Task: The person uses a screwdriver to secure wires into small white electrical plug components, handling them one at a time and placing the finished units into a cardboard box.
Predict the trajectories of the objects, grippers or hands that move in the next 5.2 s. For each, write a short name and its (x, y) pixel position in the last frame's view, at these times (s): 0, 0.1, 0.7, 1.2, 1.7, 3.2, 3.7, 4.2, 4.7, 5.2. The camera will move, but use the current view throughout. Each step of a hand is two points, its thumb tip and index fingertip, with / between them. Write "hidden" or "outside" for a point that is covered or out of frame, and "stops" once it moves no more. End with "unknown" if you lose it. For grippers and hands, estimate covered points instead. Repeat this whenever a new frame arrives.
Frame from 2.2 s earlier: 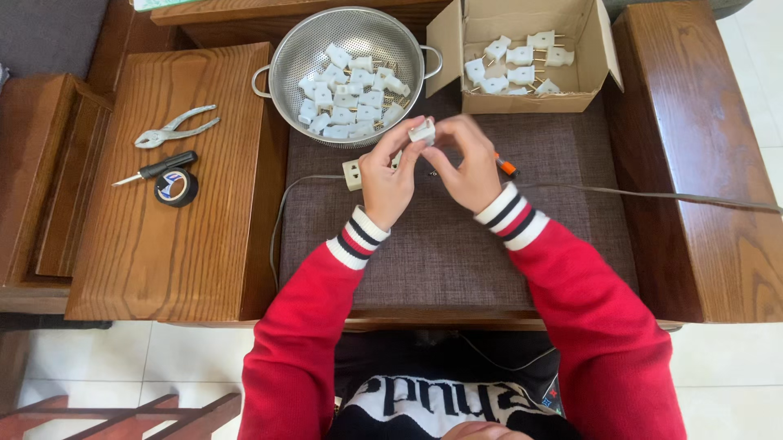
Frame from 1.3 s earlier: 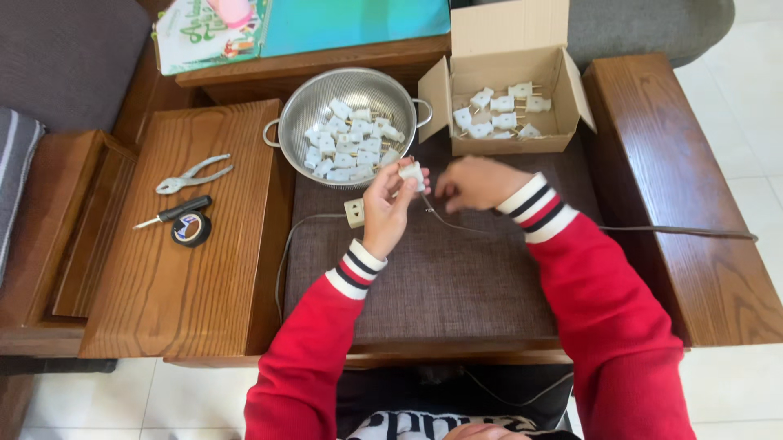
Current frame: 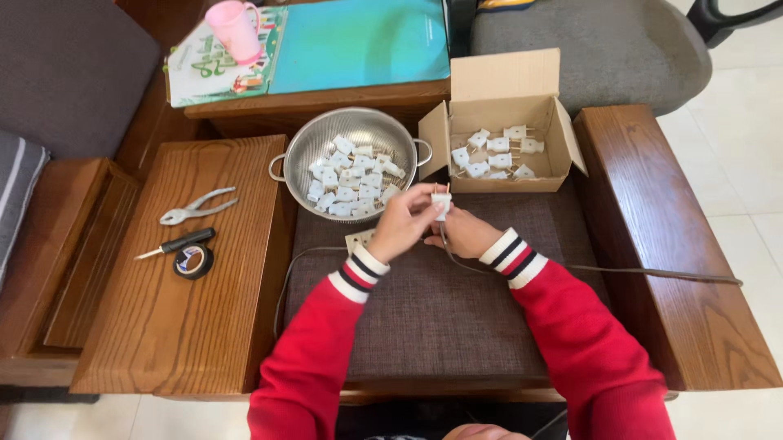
white two-pin plug on grey cord: (440, 204) (445, 208) (444, 207) (425, 198) (398, 195) (409, 189) (407, 188) (412, 190) (420, 190) (423, 194)
left hand: (444, 206)/(448, 187) (450, 209)/(452, 189) (445, 209)/(449, 188) (428, 200)/(429, 179) (401, 198)/(397, 179) (407, 191)/(404, 171) (408, 191)/(403, 169) (417, 196)/(407, 175) (425, 200)/(414, 177) (424, 200)/(417, 176)
right hand: (425, 242)/(433, 233) (422, 239)/(430, 230) (422, 232)/(436, 228) (422, 239)/(426, 232) (439, 218)/(437, 217) (440, 210)/(444, 206) (435, 233)/(436, 231) (441, 189)/(439, 188) (430, 197)/(431, 191) (430, 197)/(434, 188)

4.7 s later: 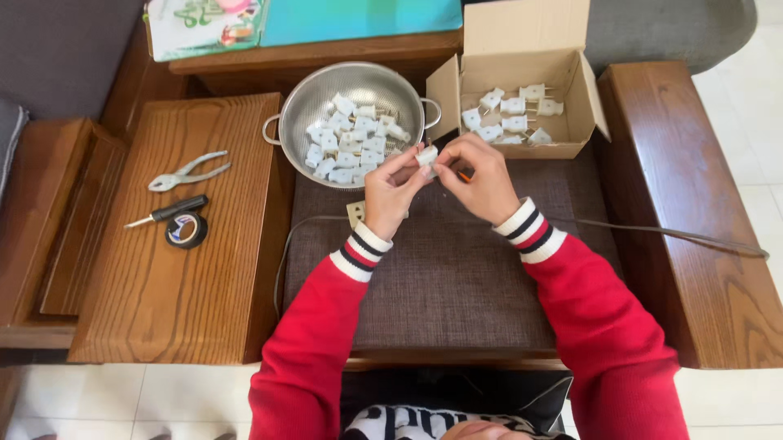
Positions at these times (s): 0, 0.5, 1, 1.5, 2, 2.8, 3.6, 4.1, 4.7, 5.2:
white two-pin plug on grey cord: (427, 159) (430, 162) (426, 164) (424, 167) (425, 164) (437, 201) (442, 200) (438, 196) (430, 194) (421, 186)
orange screwdriver: (464, 176) (464, 176) (464, 176) (464, 176) (464, 176) (464, 176) (464, 176) (464, 176) (480, 179) (477, 203)
left hand: (432, 170)/(420, 143) (431, 170)/(423, 143) (425, 169)/(421, 144) (426, 170)/(421, 147) (425, 168)/(424, 144) (435, 201)/(450, 204) (433, 195)/(450, 197) (427, 198)/(447, 194) (432, 199)/(444, 208) (420, 189)/(429, 192)
right hand: (437, 166)/(439, 160) (438, 166)/(442, 157) (452, 184)/(454, 180) (448, 173)/(449, 169) (453, 147)/(450, 139) (439, 189)/(437, 189) (446, 186)/(440, 188) (452, 197)/(438, 196) (475, 219)/(484, 206) (492, 200)/(494, 197)

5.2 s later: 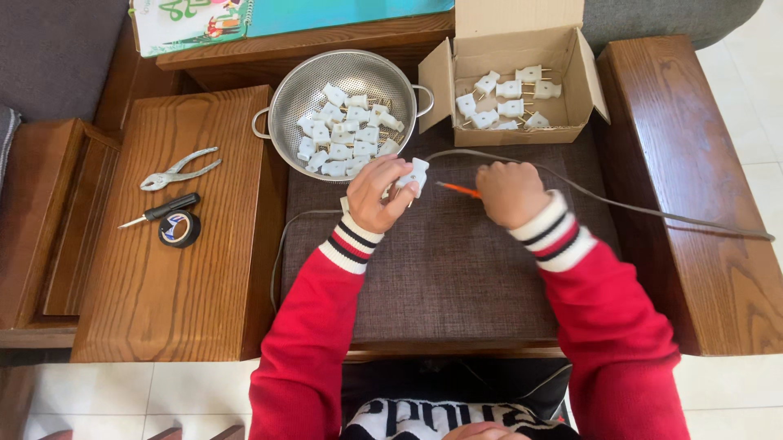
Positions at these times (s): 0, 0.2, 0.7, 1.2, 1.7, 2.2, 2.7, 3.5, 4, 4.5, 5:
white two-pin plug on grey cord: (414, 176) (407, 172) (429, 196) (431, 197) (435, 197) stops
orange screwdriver: (472, 192) (495, 205) (494, 164) (489, 169) (494, 174) (495, 187) (492, 175) (489, 168) stops
left hand: (412, 179)/(421, 182) (393, 168)/(404, 174) (431, 199)/(433, 210) (432, 199)/(435, 211) (436, 202)/(441, 212) (441, 199)/(445, 214) (441, 201)/(445, 212) (441, 201)/(444, 215) (443, 200)/(447, 217) (443, 207)/(443, 215) (443, 208)/(443, 216)
right hand: (491, 187)/(493, 184) (509, 213)/(503, 208) (499, 153)/(508, 151) (490, 162)/(499, 160) (493, 169)/(503, 167) (511, 180)/(513, 179) (496, 173)/(506, 159) (495, 164)/(503, 147) (487, 153)/(501, 139) (496, 144)/(513, 132) (487, 146)/(513, 137)

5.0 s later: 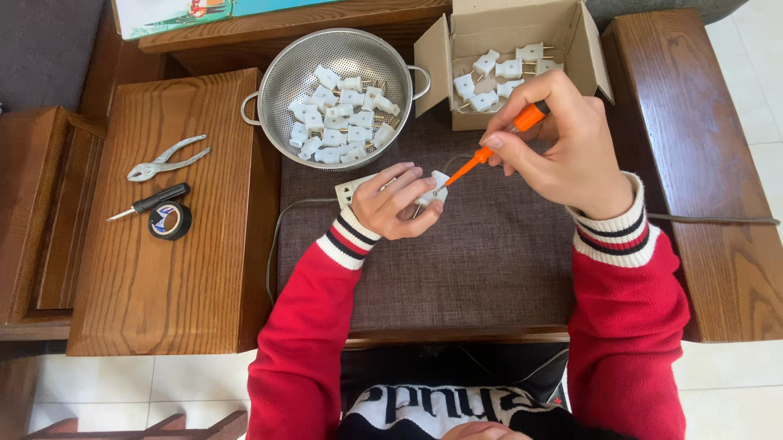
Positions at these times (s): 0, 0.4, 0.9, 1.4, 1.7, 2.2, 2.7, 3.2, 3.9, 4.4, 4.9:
orange screwdriver: (489, 149) (487, 151) (485, 161) (490, 152) (488, 151) (488, 141) (489, 135) stops
left hand: (439, 194)/(439, 204) (440, 195)/(440, 204) (440, 193)/(443, 201) (445, 191)/(444, 202) (447, 192)/(446, 202) (436, 185)/(445, 193) (435, 184)/(444, 190) (437, 186)/(448, 191) (438, 185)/(445, 187) (444, 188)/(445, 188) (439, 178)/(445, 180)
right hand: (484, 130)/(512, 120) (475, 136)/(509, 124) (486, 153)/(489, 145) (478, 142)/(508, 133) (481, 137)/(493, 125) (482, 135)/(499, 120) (507, 98)/(495, 95) (501, 111)/(493, 101) (493, 102)/(493, 92) (485, 122)/(490, 102) (484, 116)/(493, 99)

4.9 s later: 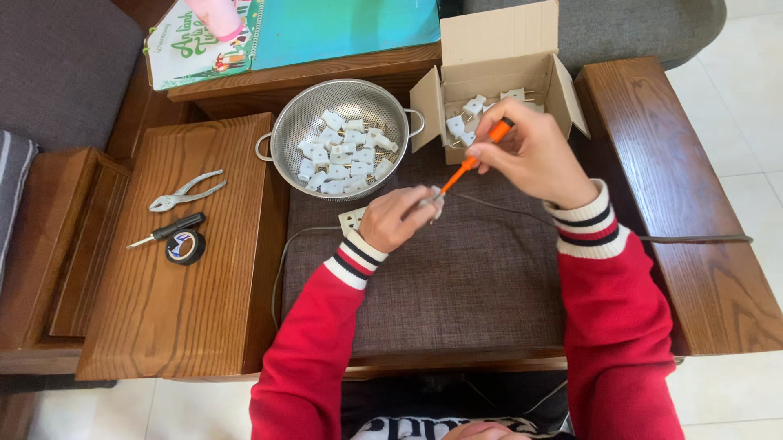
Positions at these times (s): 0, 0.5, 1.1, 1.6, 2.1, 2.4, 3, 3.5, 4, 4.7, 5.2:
white two-pin plug on grey cord: (432, 200) (400, 167) (401, 170) (356, 145) (375, 153) (383, 157) (384, 158) (386, 158) (390, 162) (396, 164) (397, 165)
orange screwdriver: (472, 159) (458, 181) (443, 179) (393, 166) (447, 175) (428, 148) (428, 147) (418, 161) (431, 152) (435, 161) (442, 155)
left hand: (433, 205)/(438, 206) (398, 171)/(390, 151) (400, 172)/(397, 148) (355, 153)/(347, 126) (370, 162)/(378, 143) (380, 165)/(387, 148) (381, 166)/(388, 151) (384, 164)/(388, 151) (393, 167)/(391, 153) (399, 168)/(398, 154) (398, 170)/(398, 157)
right hand: (469, 148)/(476, 133) (432, 178)/(418, 170) (419, 179)/(408, 177) (364, 164)/(366, 147) (434, 141)/(436, 133) (428, 142)/(438, 140) (432, 135)/(441, 139) (419, 162)/(419, 165) (433, 149)/(436, 148) (438, 166)/(438, 161) (446, 156)/(449, 149)

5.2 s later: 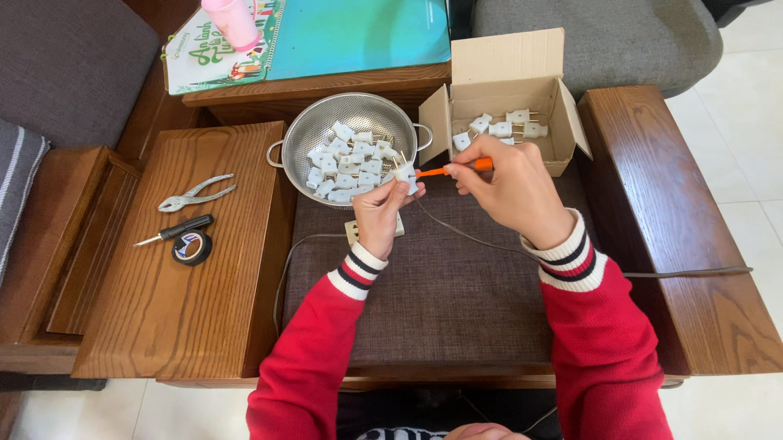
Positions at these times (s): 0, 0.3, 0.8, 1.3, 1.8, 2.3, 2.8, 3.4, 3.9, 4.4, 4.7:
white two-pin plug on grey cord: (406, 177) (407, 177) (404, 176) (406, 177) (406, 177) (406, 177) (402, 174) (408, 190) (418, 193) (423, 195) (425, 187)
orange screwdriver: (453, 169) (454, 171) (449, 174) (453, 171) (454, 170) (455, 169) (453, 168) (453, 174) (453, 222) stops
left hand: (407, 181)/(407, 169) (408, 182)/(408, 169) (405, 180)/(405, 169) (407, 183)/(406, 169) (406, 183)/(403, 169) (406, 184)/(403, 169) (403, 181)/(400, 165) (429, 198)/(413, 178) (420, 188)/(416, 181) (418, 186)/(420, 175) (408, 181)/(411, 175)
right hand: (456, 170)/(459, 163) (453, 174)/(456, 165) (451, 180)/(454, 172) (459, 175)/(457, 170) (459, 172)/(456, 169) (459, 170)/(458, 168) (454, 171)/(454, 167) (459, 178)/(453, 171) (428, 185)/(423, 184) (426, 195)/(418, 195) (424, 195)/(419, 183)

